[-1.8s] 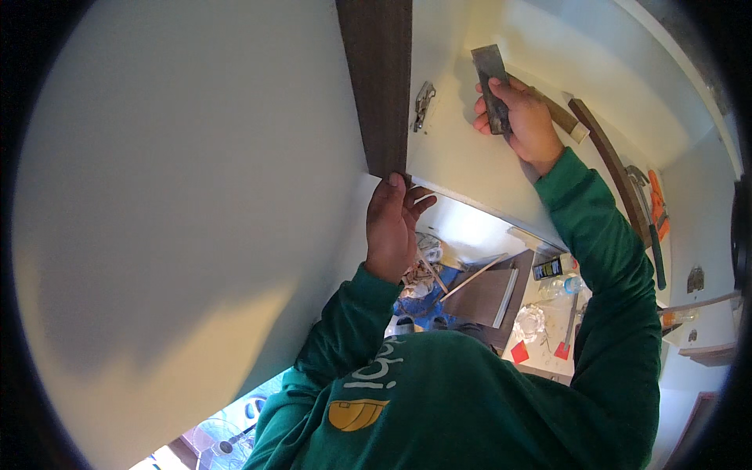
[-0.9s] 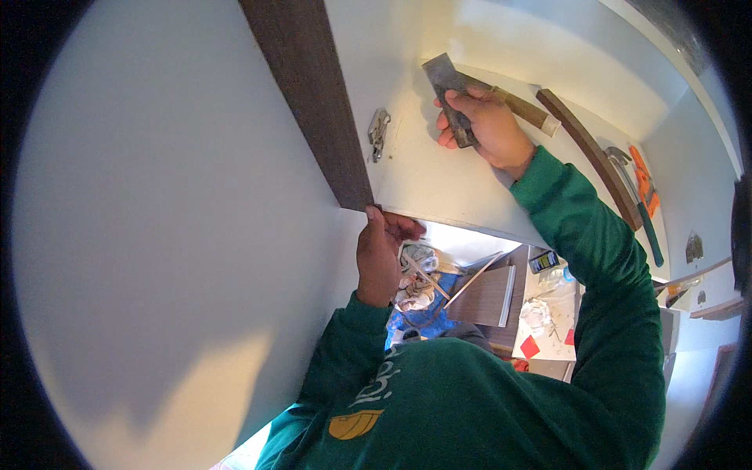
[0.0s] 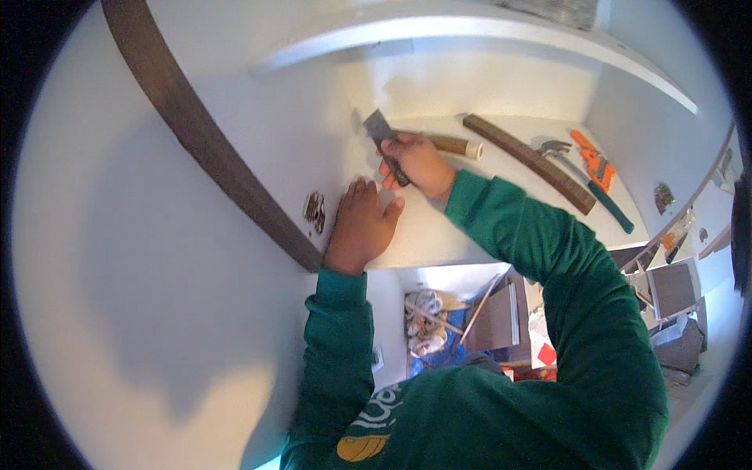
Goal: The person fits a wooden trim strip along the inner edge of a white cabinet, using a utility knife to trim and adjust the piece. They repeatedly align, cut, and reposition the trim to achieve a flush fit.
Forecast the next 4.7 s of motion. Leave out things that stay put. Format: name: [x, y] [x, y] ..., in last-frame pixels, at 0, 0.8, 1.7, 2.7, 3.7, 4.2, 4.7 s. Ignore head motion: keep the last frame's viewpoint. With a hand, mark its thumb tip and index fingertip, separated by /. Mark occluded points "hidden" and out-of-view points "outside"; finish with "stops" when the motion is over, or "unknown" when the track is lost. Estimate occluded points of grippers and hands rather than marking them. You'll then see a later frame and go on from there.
left hand: [400, 200]/[374, 180] [397, 210]/[383, 189] [400, 212]/[383, 192] [399, 205]/[382, 185] [364, 194]/[364, 184] [429, 175]/[426, 168] unknown
right hand: [384, 143]/[381, 156] [383, 140]/[384, 154] [380, 147]/[382, 160] [380, 145]/[384, 158] [372, 141]/[371, 151] [392, 159]/[393, 171] [400, 162]/[406, 176]

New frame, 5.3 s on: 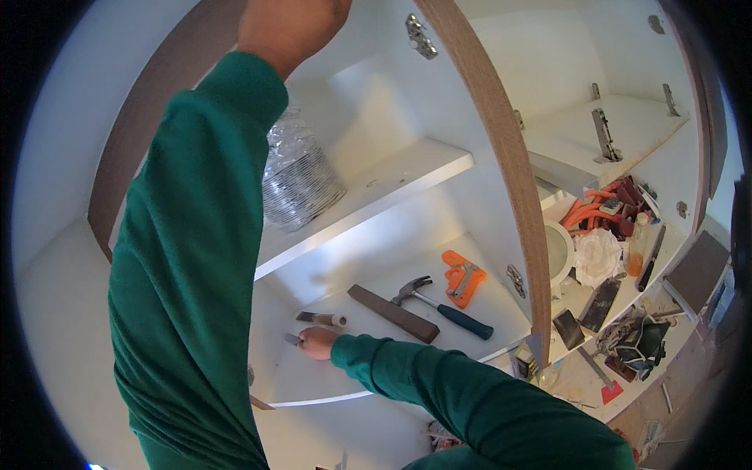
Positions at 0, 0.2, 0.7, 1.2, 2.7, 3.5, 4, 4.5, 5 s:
flat steel plane blade: [298, 343] [299, 342] [296, 343] [294, 344] [287, 353] [291, 343] [301, 336] [290, 348] [298, 340]
left hand: outside outside outside outside outside outside [363, 188]/[370, 118] [295, 377]/[287, 360] [307, 377]/[297, 361]
right hand: [300, 345]/[306, 346] [304, 345]/[306, 346] [302, 345]/[304, 346] [301, 348]/[303, 350] [299, 361]/[300, 357] [302, 349]/[304, 349] [307, 347]/[310, 346] [306, 354]/[308, 353] [311, 350]/[312, 353]

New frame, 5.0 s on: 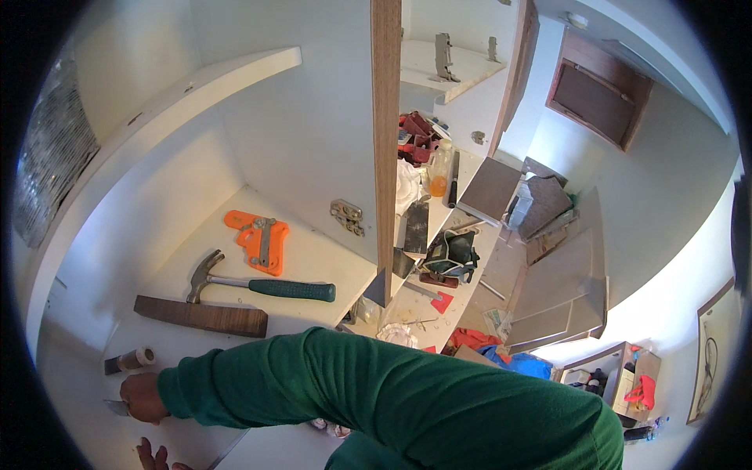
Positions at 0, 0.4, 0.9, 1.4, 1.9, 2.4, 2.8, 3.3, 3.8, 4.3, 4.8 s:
left hand: [176, 466]/[147, 448] [180, 469]/[156, 447] [175, 463]/[147, 439] [171, 463]/[148, 438] [168, 456]/[139, 433] [169, 455]/[139, 433] [169, 453]/[140, 432] [169, 452]/[141, 431] [170, 451]/[142, 430] [175, 451]/[147, 432] [171, 446]/[154, 431]

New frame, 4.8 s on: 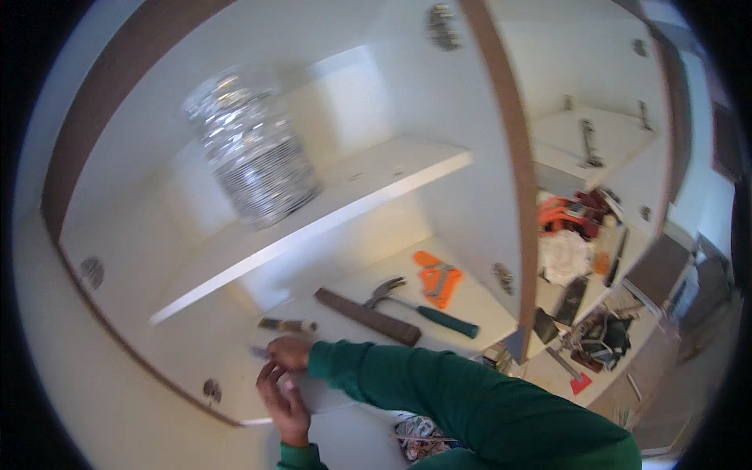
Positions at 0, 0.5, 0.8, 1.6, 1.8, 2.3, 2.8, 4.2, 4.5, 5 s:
left hand: [291, 381]/[283, 367] [128, 289]/[94, 250] [84, 174]/[61, 141] [67, 172]/[57, 144] [62, 178]/[54, 152] [58, 185]/[47, 164] [88, 102]/[69, 105] [100, 48]/[93, 67] [105, 42]/[94, 64] [109, 36]/[97, 59]

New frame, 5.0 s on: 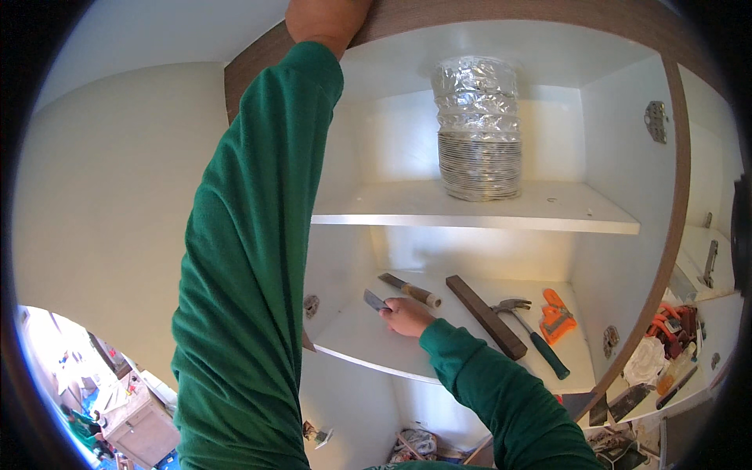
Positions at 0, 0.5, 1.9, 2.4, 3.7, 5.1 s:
flat steel plane blade: [380, 305] [379, 306] [373, 314] [348, 398] [345, 366] [351, 380]
left hand: outside outside [316, 354]/[329, 355] [336, 377]/[358, 379] [326, 345]/[349, 353] [339, 362]/[351, 363]
right hand: [382, 312]/[390, 315] [385, 312]/[392, 315] [371, 308]/[368, 316] [347, 389]/[343, 397] [356, 371]/[354, 380] [354, 383]/[350, 381]

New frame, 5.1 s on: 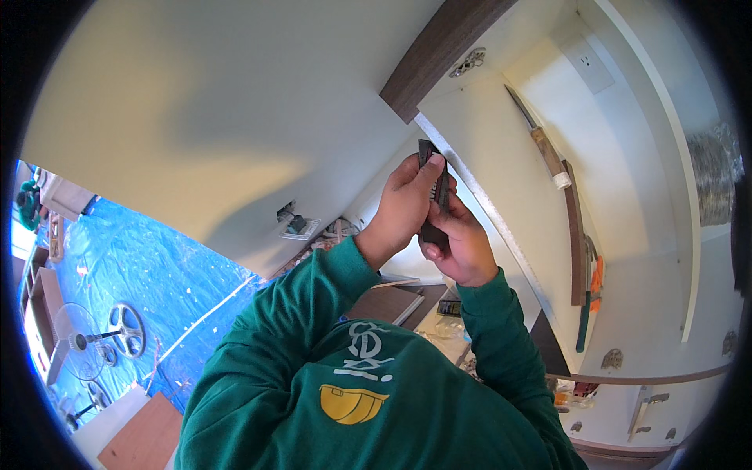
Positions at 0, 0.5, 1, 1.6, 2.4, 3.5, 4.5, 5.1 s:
flat steel plane blade: [432, 193] [435, 180] [434, 168] [435, 168] [432, 166] stops
left hand: [435, 157]/[444, 169] [424, 132]/[440, 147] [419, 126]/[434, 142] [426, 137]/[436, 146] [427, 139]/[439, 149] [422, 123]/[428, 143] [427, 127]/[436, 142] [430, 143]/[434, 153]
right hand: [437, 202]/[427, 193] [452, 188]/[441, 193] [453, 178]/[439, 184] [456, 178]/[435, 183] [452, 174]/[440, 187] [451, 176]/[444, 187] stops

